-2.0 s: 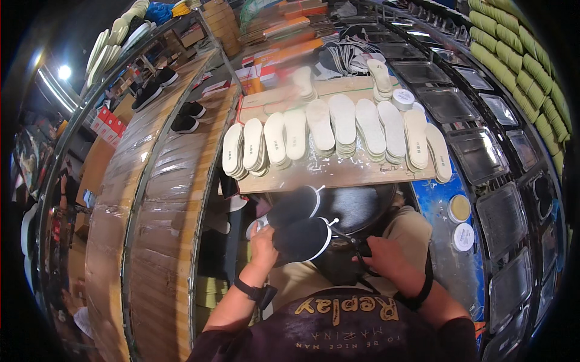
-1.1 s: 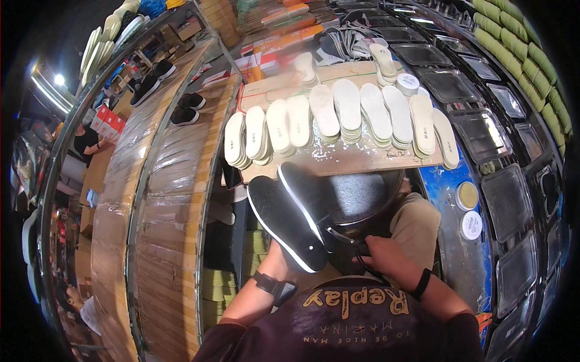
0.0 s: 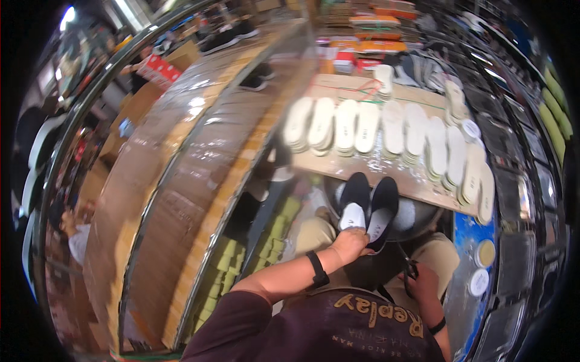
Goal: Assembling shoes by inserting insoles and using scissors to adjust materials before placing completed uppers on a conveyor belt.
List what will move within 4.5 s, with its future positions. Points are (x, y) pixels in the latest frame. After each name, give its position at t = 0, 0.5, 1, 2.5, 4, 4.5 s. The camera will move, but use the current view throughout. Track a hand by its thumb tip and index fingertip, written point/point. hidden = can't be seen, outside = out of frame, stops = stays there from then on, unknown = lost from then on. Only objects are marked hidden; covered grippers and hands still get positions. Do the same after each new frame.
black scissors: (409, 263) (401, 263) (417, 262) hidden (425, 253) (398, 261)
pair of black slip-on shoes: (368, 210) (158, 236) hidden hidden hidden hidden
pair of black slip-on shoes: hidden hidden hidden hidden (376, 217) (339, 224)
left hand: (371, 251)/(364, 240) (167, 238)/(155, 236) (205, 203)/(203, 195) (336, 230)/(342, 219) (364, 224)/(362, 223) (320, 231)/(319, 224)
right hand: (400, 278)/(415, 274) (394, 274)/(409, 269) (420, 271)/(425, 264) unknown

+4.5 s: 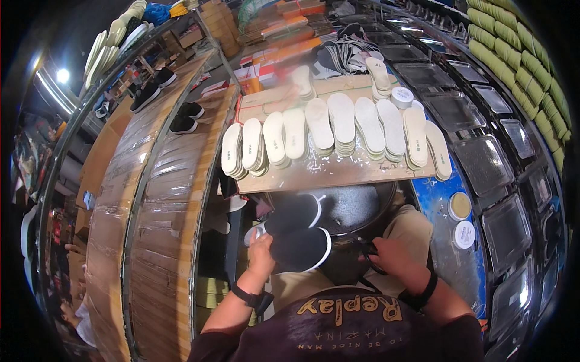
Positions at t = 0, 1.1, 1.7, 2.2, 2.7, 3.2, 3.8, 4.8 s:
black scissors: (364, 248) (354, 260) (350, 263) (355, 262) (368, 238) (386, 244) (384, 243) (472, 252)
pair of black slip-on shoes: (295, 233) (292, 225) (299, 227) (299, 225) (309, 248) (318, 208) (188, 224) hidden
left hand: (279, 245)/(276, 239) (300, 223)/(308, 226) (300, 228)/(307, 228) (300, 227)/(308, 227) (293, 253)/(296, 245) (313, 224)/(314, 212) (225, 256)/(212, 252) (303, 233)/(308, 223)
right hand: (361, 259)/(379, 251) (352, 275)/(368, 265) (346, 280)/(362, 265) (353, 276)/(370, 264) (364, 251)/(378, 237) (383, 256)/(396, 248) (381, 256)/(392, 244) (473, 264)/(474, 258)

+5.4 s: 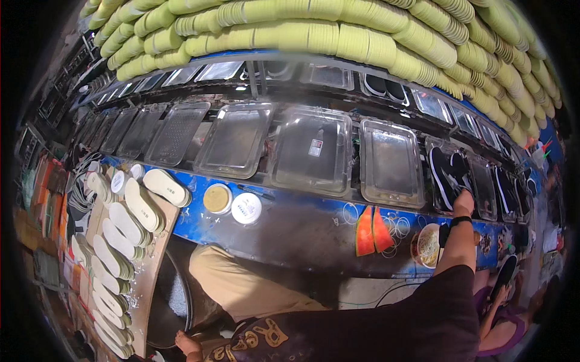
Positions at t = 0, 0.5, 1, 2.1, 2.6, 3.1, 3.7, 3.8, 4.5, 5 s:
black scissors: (375, 182) (437, 163) hidden (182, 308) (198, 320) (198, 319) (205, 327) (205, 325) (216, 312) (212, 302)
pair of black slip-on shoes: (449, 176) (433, 169) (139, 298) (151, 344) (157, 360) outside outside outside (139, 343) outside
left hand: (189, 336)/(183, 331) (193, 337)/(187, 332) (194, 333)/(190, 328) (176, 342)/(174, 339) outside outside (162, 346)/(163, 341) (164, 345)/(166, 340) (167, 334)/(163, 332) (196, 355)/(189, 358)
right hand: (463, 192)/(462, 193) (433, 169)/(443, 166) (226, 263)/(224, 256) (188, 319)/(185, 300) (206, 331)/(208, 311) (204, 328)/(206, 309) (214, 336)/(213, 316) (214, 336)/(215, 315) (222, 323)/(224, 304) (224, 313)/(217, 299)

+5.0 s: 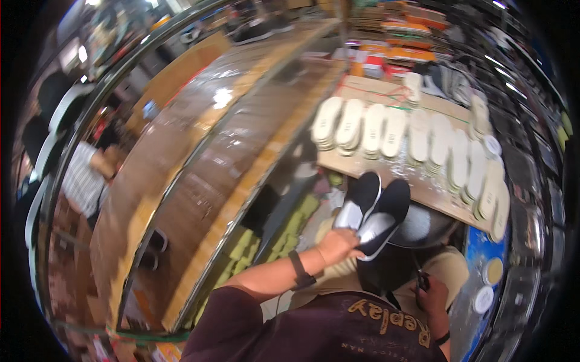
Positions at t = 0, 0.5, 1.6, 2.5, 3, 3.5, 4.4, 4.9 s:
black scissors: (421, 277) (411, 271) (446, 276) stops
pair of black slip-on shoes: (373, 213) (171, 226) (167, 218) stops
left hand: (360, 254)/(352, 242) (177, 218)/(167, 212) (405, 192)/(403, 177) (425, 203)/(428, 192) (439, 206)/(444, 198) (406, 223)/(411, 217) (364, 243)/(374, 230) (361, 242)/(370, 228)
right hand: (411, 290)/(424, 282) (403, 282)/(420, 277) (443, 285)/(452, 278) (441, 284)/(450, 279) (440, 285)/(450, 279) (442, 283)/(451, 277) (438, 289)/(447, 282) (442, 286)/(451, 280)

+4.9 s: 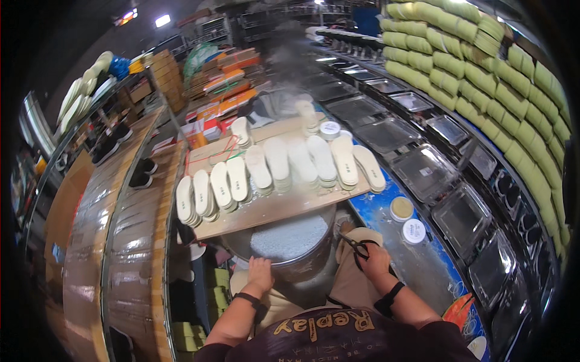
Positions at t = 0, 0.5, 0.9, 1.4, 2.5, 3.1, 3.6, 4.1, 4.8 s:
black scissors: (358, 247) (392, 248) (487, 289) (472, 289) (476, 293) (474, 287) (472, 284) (470, 280) (488, 287)
left hand: (272, 276)/(270, 261) (262, 274)/(261, 262) (258, 271)/(256, 261) (256, 271)/(254, 262) (256, 270)/(253, 261) (261, 264)/(255, 259) (268, 260)/(258, 258) (265, 259)/(257, 257) (261, 262)/(254, 260)
right hand: (361, 256)/(365, 246) (394, 247)/(397, 243) (486, 293)/(489, 289) (476, 296)/(475, 297) (471, 283)/(469, 283) (465, 278)/(465, 277) (461, 278)/(462, 276) (460, 273)/(458, 273) (483, 293)/(487, 292)

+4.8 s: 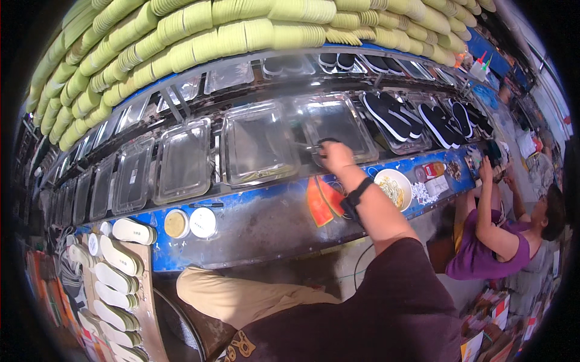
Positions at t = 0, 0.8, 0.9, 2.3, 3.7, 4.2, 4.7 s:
black scissors: (320, 148) (406, 130) (405, 130) (188, 354) (199, 348) (212, 348) (211, 356)
pair of black slip-on shoes: (392, 116) (385, 113) (385, 112) outside outside outside outside
left hand: (209, 357)/(207, 361) (212, 359)/outside (212, 359)/outside (204, 361)/(200, 360) outside outside outside
right hand: (323, 158)/(325, 151) (409, 128)/(409, 128) (408, 128)/(409, 128) (188, 346)/(184, 343) (209, 356)/(203, 337) (222, 356)/(214, 338) outside/(216, 346)

